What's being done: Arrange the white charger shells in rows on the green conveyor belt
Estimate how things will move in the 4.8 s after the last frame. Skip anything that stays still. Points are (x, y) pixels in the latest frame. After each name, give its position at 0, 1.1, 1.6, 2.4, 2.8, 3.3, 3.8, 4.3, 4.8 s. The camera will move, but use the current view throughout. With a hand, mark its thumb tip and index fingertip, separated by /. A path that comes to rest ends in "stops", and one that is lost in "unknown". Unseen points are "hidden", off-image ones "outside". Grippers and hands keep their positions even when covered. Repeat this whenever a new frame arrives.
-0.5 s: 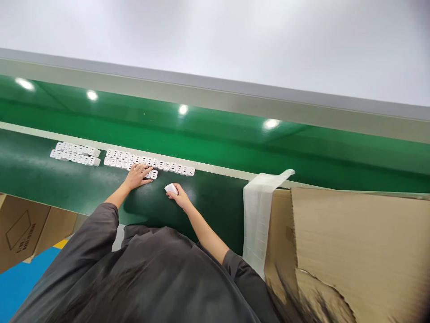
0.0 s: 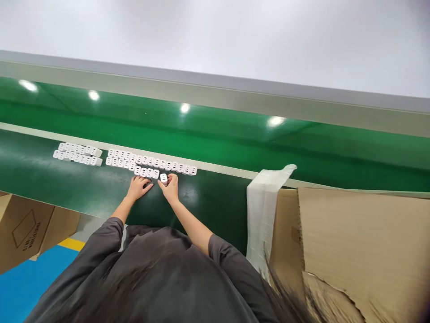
bunch of white charger shells: hidden hidden hidden (296, 245) (391, 288) hidden (232, 250) (174, 198) (191, 187)
large torn cardboard box: (363, 260) outside outside outside outside outside (418, 293) stops
left hand: (151, 184)/(150, 183) outside outside outside outside outside (221, 263)/(239, 237) (170, 206)/(169, 193) (188, 191)/(190, 181)
right hand: (159, 181)/(167, 177) outside/(266, 319) outside (299, 236)/(315, 227) unknown

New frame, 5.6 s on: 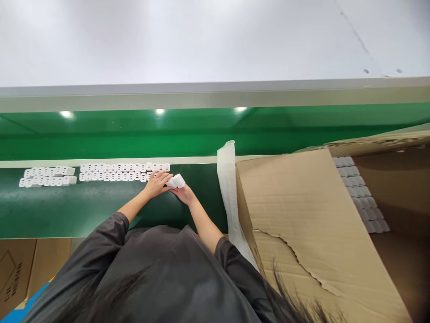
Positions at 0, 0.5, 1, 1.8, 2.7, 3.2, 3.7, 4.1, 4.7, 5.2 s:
bunch of white charger shells: (171, 180) (168, 179) (163, 177) stops
bunch of white charger shells: hidden hidden hidden hidden (322, 203) (406, 204) outside (171, 217) (100, 196) (93, 191)
large torn cardboard box: (339, 224) (339, 224) (339, 224) (395, 223) (372, 216) (408, 228) (248, 192) stops
left hand: (171, 186)/(172, 175) (166, 184)/(170, 174) (160, 198)/(164, 193) (313, 264)/(361, 275) (329, 284)/(377, 282) (333, 284)/(404, 278) (259, 311)/(305, 280) (172, 228)/(176, 201) (110, 196)/(107, 189) (102, 195)/(94, 186)
right hand: (177, 181)/(173, 178) (182, 196)/(182, 183) (175, 178)/(179, 169) (268, 322)/(252, 288) (302, 211)/(321, 191) (381, 211)/(406, 167) (256, 259)/(266, 228) (170, 205)/(158, 196) (146, 203)/(144, 196) (128, 206)/(127, 194)

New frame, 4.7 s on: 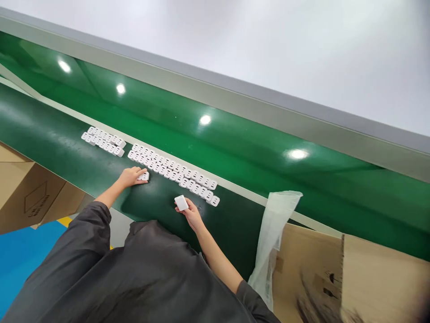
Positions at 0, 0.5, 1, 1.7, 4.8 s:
bunch of white charger shells: (143, 177) (139, 171) (137, 171) (138, 163) (138, 163)
left hand: (148, 180)/(146, 172) (142, 175)/(138, 164) (135, 174)/(121, 166) (136, 170)/(124, 160) outside
right hand: (180, 205)/(179, 197) (162, 199)/(164, 186) (150, 183)/(151, 175) (166, 199)/(165, 194) unknown

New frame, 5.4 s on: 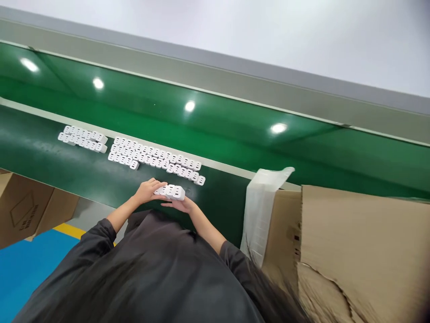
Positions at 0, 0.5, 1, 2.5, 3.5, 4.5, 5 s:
bunch of white charger shells: (169, 191) (161, 179) (163, 179) hidden hidden hidden (155, 170)
bunch of white charger shells: hidden hidden hidden hidden (356, 265) outside (213, 215)
large torn cardboard box: (359, 256) (359, 256) (359, 256) outside outside (410, 278) (410, 278)
left hand: (166, 197)/(167, 184) (159, 180)/(159, 171) (166, 192)/(169, 175) outside outside (345, 310)/outside (202, 218)/(211, 202)
right hand: (174, 191)/(164, 188) (173, 187)/(170, 182) (172, 187)/(169, 179) outside (332, 265)/(384, 254) outside/(420, 313) (209, 210)/(201, 190)

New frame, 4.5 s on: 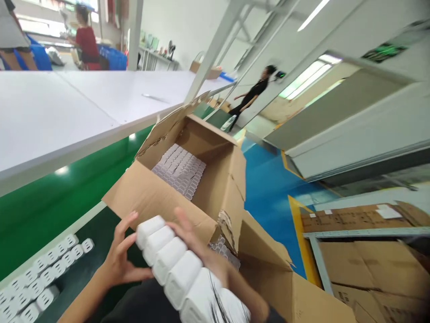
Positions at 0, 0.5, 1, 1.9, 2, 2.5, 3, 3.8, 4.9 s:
bunch of white charger shells: (185, 274) (95, 292) outside outside outside outside outside hidden hidden
left hand: (153, 260)/(137, 231) (93, 309)/(88, 280) outside outside outside outside outside (184, 236)/(189, 204) unknown
right hand: (178, 297)/(157, 226) (85, 297)/(72, 283) outside outside outside outside (93, 310)/(89, 304) (221, 197)/(206, 188) (180, 199)/(184, 198)

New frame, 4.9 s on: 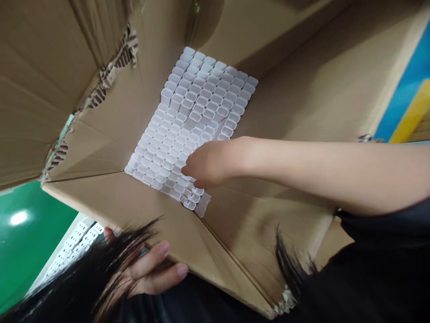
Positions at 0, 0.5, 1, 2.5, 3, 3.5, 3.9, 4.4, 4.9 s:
bunch of white charger shells: hidden hidden hidden hidden (165, 208) outside outside (127, 310) (124, 290)
large torn cardboard box: hidden (196, 141) (202, 140) (187, 156) (196, 163) (193, 149) (204, 152) stops
right hand: (187, 182)/(196, 175) (188, 182)/(195, 177) (185, 141)/(192, 143) unknown

